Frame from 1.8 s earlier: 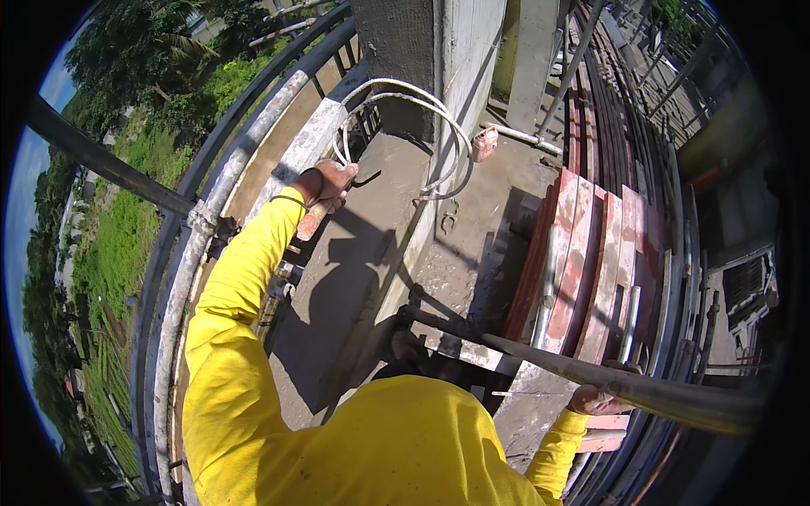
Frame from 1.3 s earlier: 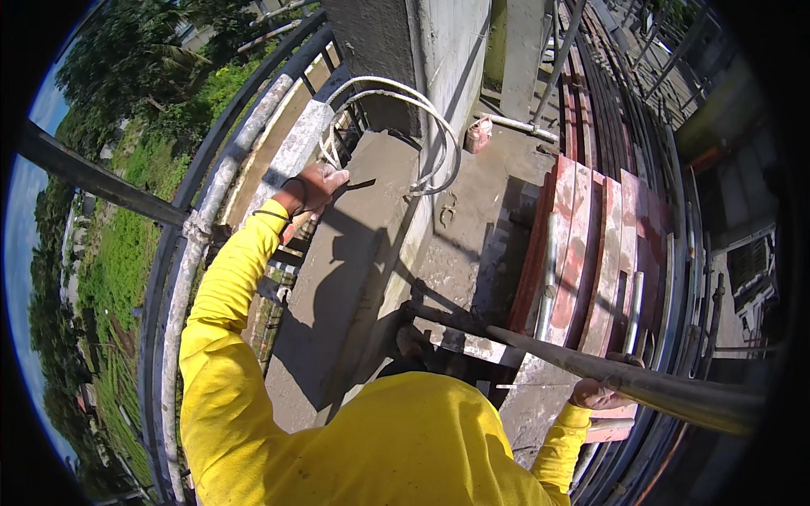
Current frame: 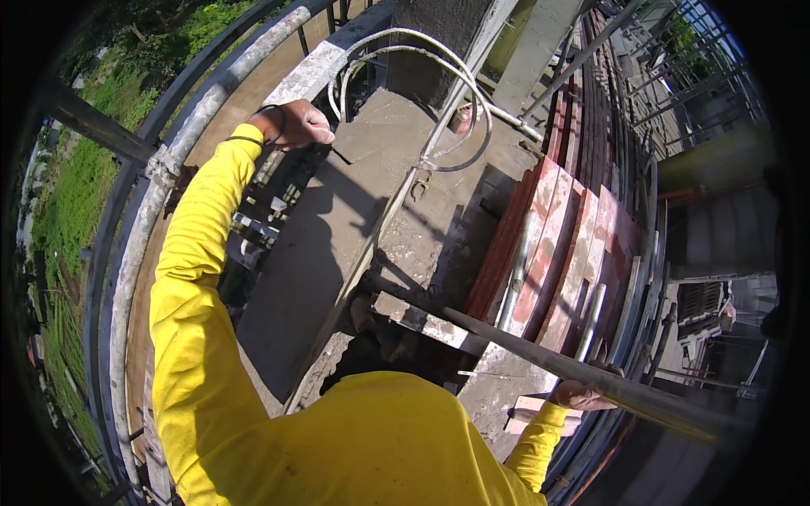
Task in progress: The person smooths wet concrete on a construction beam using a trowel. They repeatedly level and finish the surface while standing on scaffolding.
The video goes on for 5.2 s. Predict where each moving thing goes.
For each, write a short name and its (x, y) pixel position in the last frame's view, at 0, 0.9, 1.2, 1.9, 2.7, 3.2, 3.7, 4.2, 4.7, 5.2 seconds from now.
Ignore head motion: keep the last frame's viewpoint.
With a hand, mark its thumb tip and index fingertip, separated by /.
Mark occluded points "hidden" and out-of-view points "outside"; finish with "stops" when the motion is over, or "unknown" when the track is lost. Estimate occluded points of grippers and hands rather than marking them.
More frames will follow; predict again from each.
pointed trowel with orange handle: (325, 143) (495, 380) (515, 416) (536, 415) (512, 414) stops
thin cement-coated stick: hidden hidden hidden hidden (473, 367) (460, 371) (392, 365) (406, 362) (414, 354) (402, 319)
left hand: (331, 139)/(306, 142) (450, 374)/(457, 357) (482, 405)/(493, 385) (421, 368)/(420, 354) (409, 389)/(406, 371) (433, 376)/(430, 375) (365, 395)/(365, 398) (385, 392)/(384, 396) (394, 373)/(392, 377) (371, 337)/(374, 338)
right hand: (606, 386)/(621, 373) (524, 426)/(532, 416) (494, 413)/(479, 407) (501, 406)/(506, 407) (479, 363)/(473, 362) (480, 379)/(474, 378) (509, 283)/(529, 284) (505, 287)/(512, 283) (529, 342)/(526, 339) (501, 443)/(505, 441)

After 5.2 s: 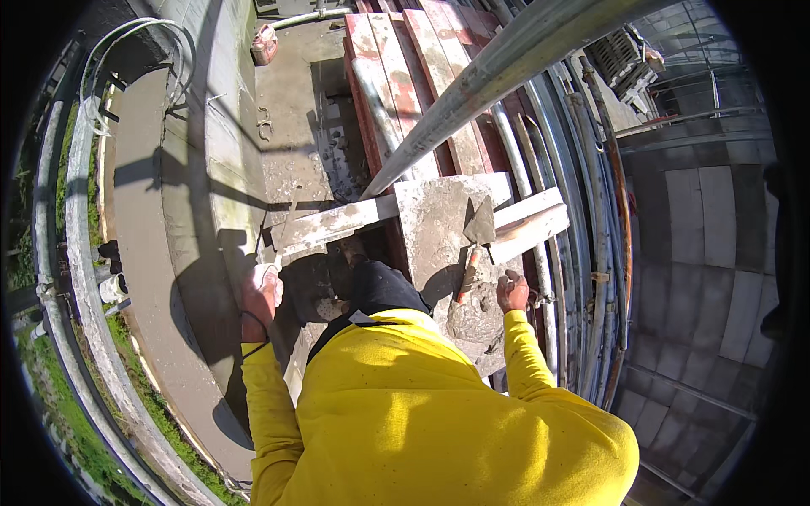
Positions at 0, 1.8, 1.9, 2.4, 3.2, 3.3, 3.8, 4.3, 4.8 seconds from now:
thin cement-coated stick: (285, 231) (156, 73) (155, 74) (156, 69) (155, 94) (158, 80) (153, 96) (152, 89) (156, 96)
left hand: (270, 269)/(276, 269) (290, 334)/(284, 323) (291, 337)/(285, 326) (289, 343)/(283, 334) (290, 344)/(282, 335) (290, 345)/(283, 336) (295, 346)/(288, 337) (294, 352)/(286, 343) (292, 355)/(284, 345)
right hand: (501, 280)/(505, 277) (167, 65)/(172, 62) (167, 64)/(171, 61) (164, 61)/(169, 56) (166, 87)/(170, 84) (168, 75)/(173, 71) (168, 89)/(168, 86) (165, 82)/(168, 78) (168, 95)/(172, 91)

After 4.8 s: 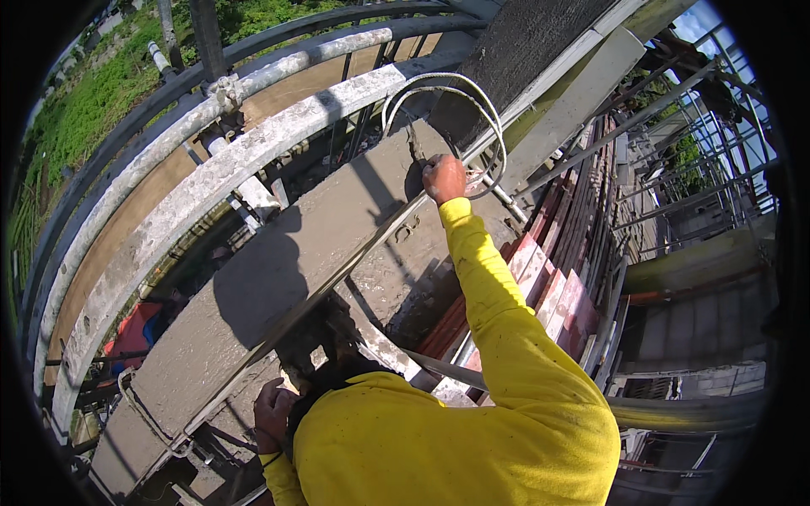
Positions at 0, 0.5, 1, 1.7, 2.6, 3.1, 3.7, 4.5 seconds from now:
thin cement-coated stick: (420, 154) (408, 159) (403, 170) (396, 214) (398, 174) (363, 210) (307, 247) (238, 491)
left hand: (284, 394)/(283, 381) (285, 400)/(284, 388) (281, 395)/(281, 383) (280, 395)/(280, 383) (282, 384)/(283, 371) (283, 398)/(284, 386) (286, 400)/(282, 383) (300, 484)/(308, 478)
right hand: (426, 167)/(429, 167) (420, 173)/(423, 172) (408, 187)/(415, 187) (400, 216)/(403, 209) (409, 189)/(412, 183) (373, 226)/(376, 217) (322, 262)/(319, 259) (217, 387)/(210, 386)

